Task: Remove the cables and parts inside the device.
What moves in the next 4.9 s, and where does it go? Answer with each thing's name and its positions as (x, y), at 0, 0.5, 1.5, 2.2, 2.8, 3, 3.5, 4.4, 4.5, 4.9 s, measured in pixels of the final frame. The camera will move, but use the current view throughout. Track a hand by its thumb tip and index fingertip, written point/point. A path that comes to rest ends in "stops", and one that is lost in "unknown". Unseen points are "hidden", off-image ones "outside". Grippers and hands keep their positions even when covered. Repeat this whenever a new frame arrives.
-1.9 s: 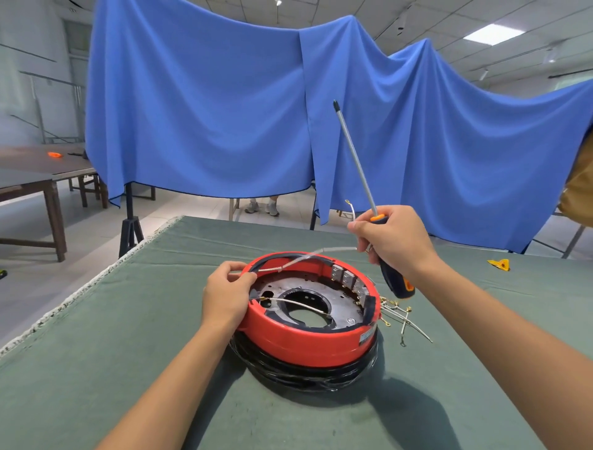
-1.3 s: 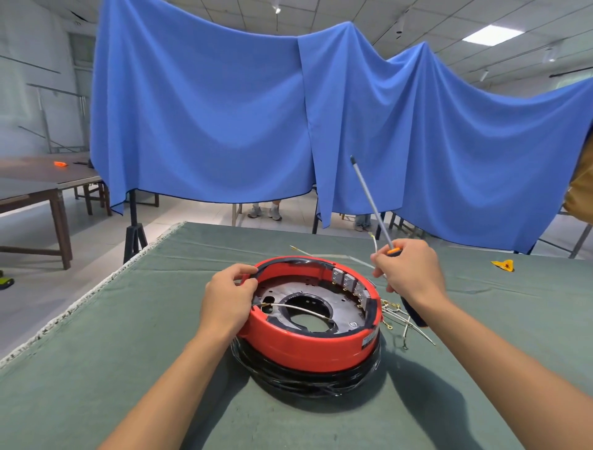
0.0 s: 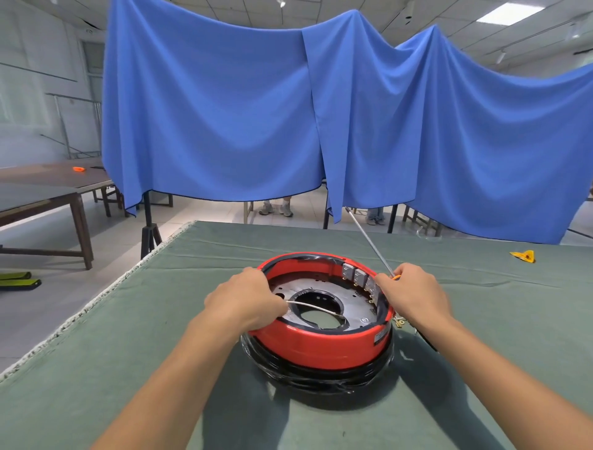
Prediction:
red and black round cooker base: (319, 322) (297, 379) (308, 344) (297, 334) (292, 327) (290, 328) (291, 330) stops
black and orange screwdriver: (394, 276) (383, 270) (390, 308) (399, 305) (395, 329) (395, 329) (392, 333) (389, 337) stops
left hand: (277, 305)/(263, 301) (253, 301)/(288, 288) (281, 302)/(264, 287) (320, 276)/(321, 255) (284, 286)/(261, 252) (279, 283)/(263, 265) (291, 301)/(287, 256) (282, 293)/(279, 249) (281, 292)/(275, 251) (278, 288)/(275, 252)
right hand: (383, 274)/(393, 287) (368, 266)/(376, 279) (364, 277)/(379, 306) (400, 300)/(419, 326) (395, 323)/(396, 338) (388, 324)/(392, 333) (390, 327)/(391, 340) (387, 327)/(390, 339) (390, 329)/(391, 344) (390, 331)/(393, 345)

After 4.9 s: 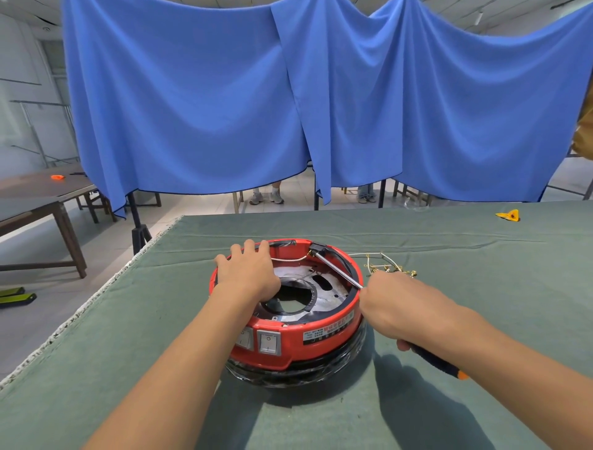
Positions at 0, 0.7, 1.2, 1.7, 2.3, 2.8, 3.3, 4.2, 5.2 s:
black and orange screwdriver: (382, 308) (374, 287) (382, 303) (379, 305) (378, 299) (375, 283) (379, 295) (375, 287) (369, 292)
right hand: (380, 299)/(383, 312) (372, 276)/(378, 297) (370, 290)/(382, 307) (371, 289)/(376, 308) (370, 287)/(379, 308) (365, 273)/(390, 295) (370, 284)/(381, 301) (368, 283)/(384, 294) (367, 288)/(377, 301)

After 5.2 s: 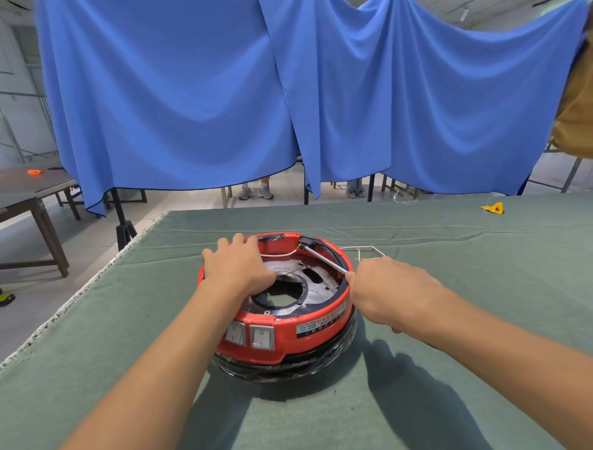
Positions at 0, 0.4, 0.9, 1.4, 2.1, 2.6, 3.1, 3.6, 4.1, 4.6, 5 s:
black and orange screwdriver: (360, 283) (366, 277) (365, 279) (362, 277) (361, 284) (365, 296) (361, 297) (363, 286) (371, 271) (371, 277) (364, 278)
right hand: (359, 280)/(369, 292) (352, 261)/(375, 281) (351, 268)/(368, 285) (349, 263)/(371, 282) (359, 281)/(371, 293) (355, 286)/(368, 297) (353, 287)/(359, 300) (357, 278)/(365, 293) (356, 257)/(388, 279) (357, 265)/(386, 286) (351, 263)/(376, 282)

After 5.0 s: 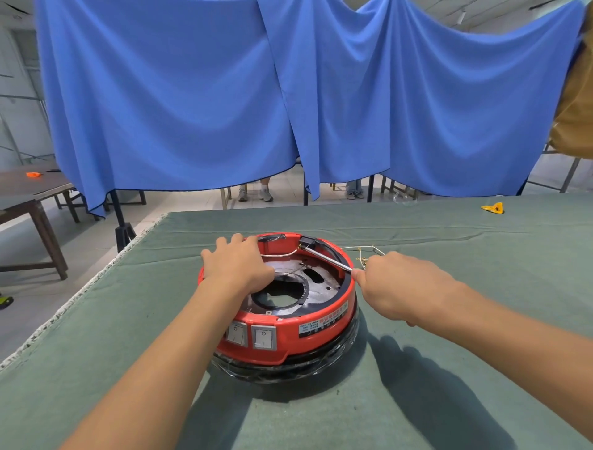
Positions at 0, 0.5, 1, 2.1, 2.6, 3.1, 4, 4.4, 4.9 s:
black and orange screwdriver: (366, 277) (359, 282) (362, 268) (364, 275) (359, 274) (359, 276) (355, 266) (364, 271) (373, 273)
short white wire with ring terminals: (280, 256) (280, 256) (280, 256) (280, 256) (280, 256) (280, 256) (280, 256) (293, 266) (328, 241)
left hand: (263, 266)/(256, 241) (264, 266)/(257, 240) (262, 267)/(253, 245) (259, 266)/(254, 241) (264, 266)/(253, 242) (261, 268)/(254, 242) (263, 267)/(255, 240) (270, 271)/(271, 263) (279, 254)/(285, 259)
right hand: (352, 263)/(378, 282) (353, 281)/(359, 288) (351, 255)/(379, 278) (349, 263)/(368, 281) (346, 262)/(365, 281) (344, 264)/(362, 281) (336, 256)/(372, 279) (339, 262)/(370, 286) (342, 257)/(368, 290)

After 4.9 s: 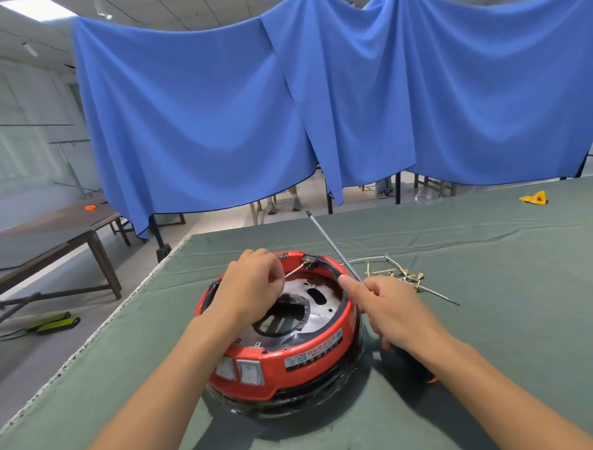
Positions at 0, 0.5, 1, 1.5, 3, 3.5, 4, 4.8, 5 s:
red and black round cooker base: (281, 332) (278, 330) (276, 328) (278, 330) (307, 335) (308, 336) (312, 335) (306, 329) (302, 332)
black and orange screwdriver: (369, 292) (423, 259) (440, 287) (396, 304) hidden (398, 311) stops
short white wire with ring terminals: (293, 272) (387, 254) hidden hidden hidden hidden hidden hidden hidden
small black power socket: (311, 263) hidden hidden hidden (300, 265) (298, 256) (318, 233) (350, 256) (337, 254)
left hand: (279, 274)/(284, 279) (364, 261)/(365, 263) (346, 272)/(351, 256) (325, 272)/(337, 266) (268, 261)/(272, 261) (266, 263)/(273, 260) (270, 252)/(272, 263) (269, 249)/(267, 264) (273, 246)/(265, 266)
right hand: (339, 275)/(371, 308) (386, 254)/(392, 270) (428, 267)/(426, 281) (386, 278)/(397, 282) (285, 267)/(299, 258) (286, 251)/(300, 246) (305, 226)/(313, 221) (341, 246)/(349, 249) (353, 238)/(353, 246)

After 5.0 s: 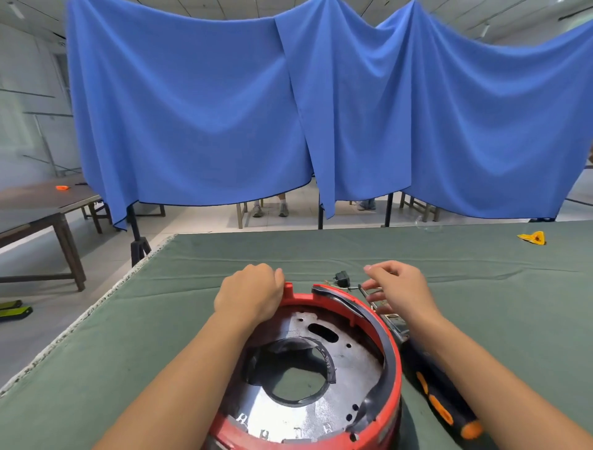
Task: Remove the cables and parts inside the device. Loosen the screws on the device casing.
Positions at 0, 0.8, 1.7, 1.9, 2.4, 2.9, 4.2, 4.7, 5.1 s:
red and black round cooker base: (301, 371) (275, 311) (265, 308) (264, 302) (261, 289) stops
black and orange screwdriver: (408, 351) (408, 351) (415, 348) (403, 313) (355, 231) (366, 243) (394, 237) (369, 208) (324, 186)
left hand: (275, 266)/(264, 288) (304, 311)/(270, 344) (277, 287)/(271, 322) (273, 281)/(267, 317) (270, 274)/(265, 307) (269, 275)/(266, 304) (293, 311)/(295, 285) stops
right hand: (366, 267)/(364, 276) (358, 280)/(363, 293) (410, 357)/(416, 348) (394, 319)/(393, 303) (359, 257)/(346, 215) (352, 230)/(353, 245) (380, 224)/(380, 239) (354, 198)/(368, 215) (314, 166)/(331, 182)

